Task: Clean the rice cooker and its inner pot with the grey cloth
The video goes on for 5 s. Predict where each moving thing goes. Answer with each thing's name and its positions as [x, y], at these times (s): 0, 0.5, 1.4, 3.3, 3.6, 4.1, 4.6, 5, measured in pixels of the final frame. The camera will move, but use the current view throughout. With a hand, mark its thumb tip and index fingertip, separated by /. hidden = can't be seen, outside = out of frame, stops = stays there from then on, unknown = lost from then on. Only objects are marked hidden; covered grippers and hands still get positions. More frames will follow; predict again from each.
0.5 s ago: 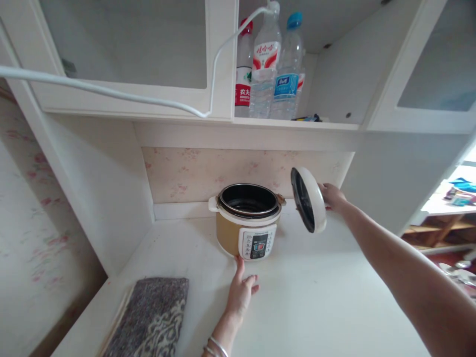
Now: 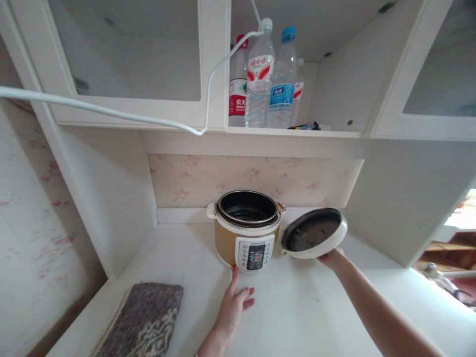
gold inner pot with black lining: [248, 208] [248, 208] [248, 208] [248, 204] [247, 202] [220, 182] [170, 235] [176, 269]
grey patterned cloth: [144, 322] [144, 322] [144, 322] [144, 322] [144, 322] [144, 322] [144, 322] outside
left hand: [248, 288]/[236, 269] [248, 286]/[234, 268] [248, 284]/[231, 265] [232, 203]/[227, 199] [230, 194]/[224, 193] [189, 181]/[177, 186] [115, 251]/[87, 268] [129, 280]/[111, 291]

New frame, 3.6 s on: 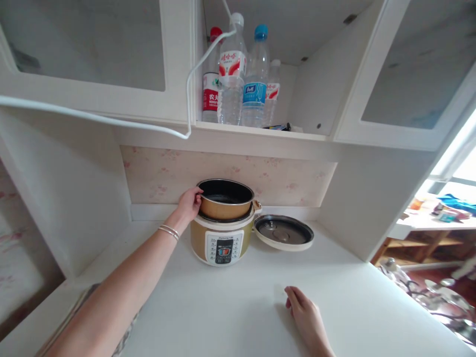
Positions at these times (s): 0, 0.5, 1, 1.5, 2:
gold inner pot with black lining: [225, 199] [194, 178] [131, 232] [138, 267] [146, 282]
grey patterned cloth: [83, 305] [83, 305] [83, 305] outside outside
left hand: [204, 191]/[198, 190] [155, 175]/[141, 180] [57, 247]/[20, 265] [79, 278]/[56, 290] [90, 294]/[68, 306]
right hand: [289, 290]/[286, 302] [287, 289]/[286, 300] outside outside outside

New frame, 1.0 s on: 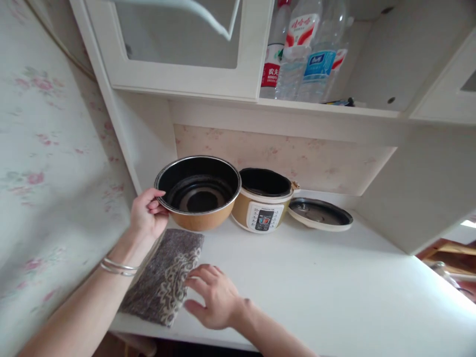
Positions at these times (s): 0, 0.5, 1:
gold inner pot with black lining: [199, 192] [200, 220] [206, 232]
grey patterned cloth: [165, 275] [180, 305] [250, 325]
left hand: [165, 194]/[148, 201] [172, 218]/[160, 223] [178, 230]/[167, 235]
right hand: [185, 308]/[183, 286] outside/[177, 323] outside/[264, 338]

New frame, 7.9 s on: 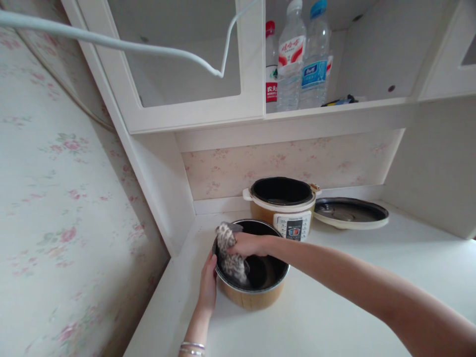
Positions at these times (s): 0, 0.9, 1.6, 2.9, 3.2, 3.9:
grey patterned cloth: [231, 253] hidden [373, 242] [309, 274] stops
left hand: [215, 256]/[220, 243] [216, 256]/[220, 244] [217, 260]/[221, 248] [238, 293]/[223, 280] [255, 291]/[230, 278] [216, 242]/[221, 236]

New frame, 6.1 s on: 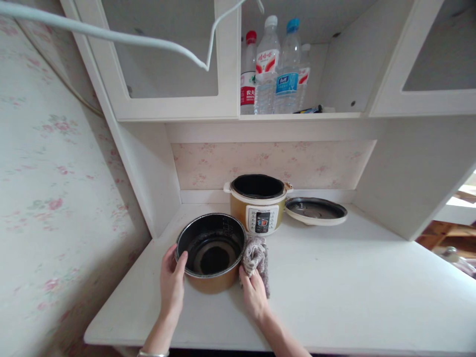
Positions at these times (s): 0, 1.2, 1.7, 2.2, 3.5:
gold inner pot with black lining: [212, 252] [213, 251] [213, 248] [213, 252] [211, 232]
left hand: [185, 253]/[177, 244] [224, 297]/[204, 276] [180, 241]/[178, 233] [179, 254]/[175, 242] [210, 283]/[210, 263]

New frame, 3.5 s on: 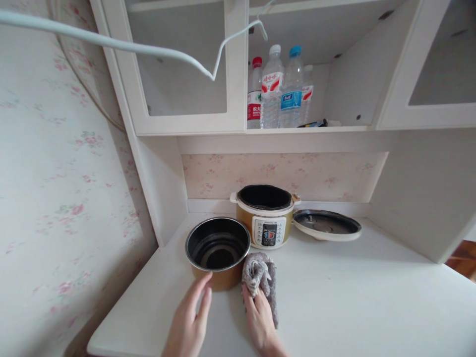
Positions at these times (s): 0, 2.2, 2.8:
grey patterned cloth: [260, 281] [279, 240] [262, 173]
right hand: [246, 286]/[243, 272] [296, 243]/[274, 239] [307, 255]/[297, 258]

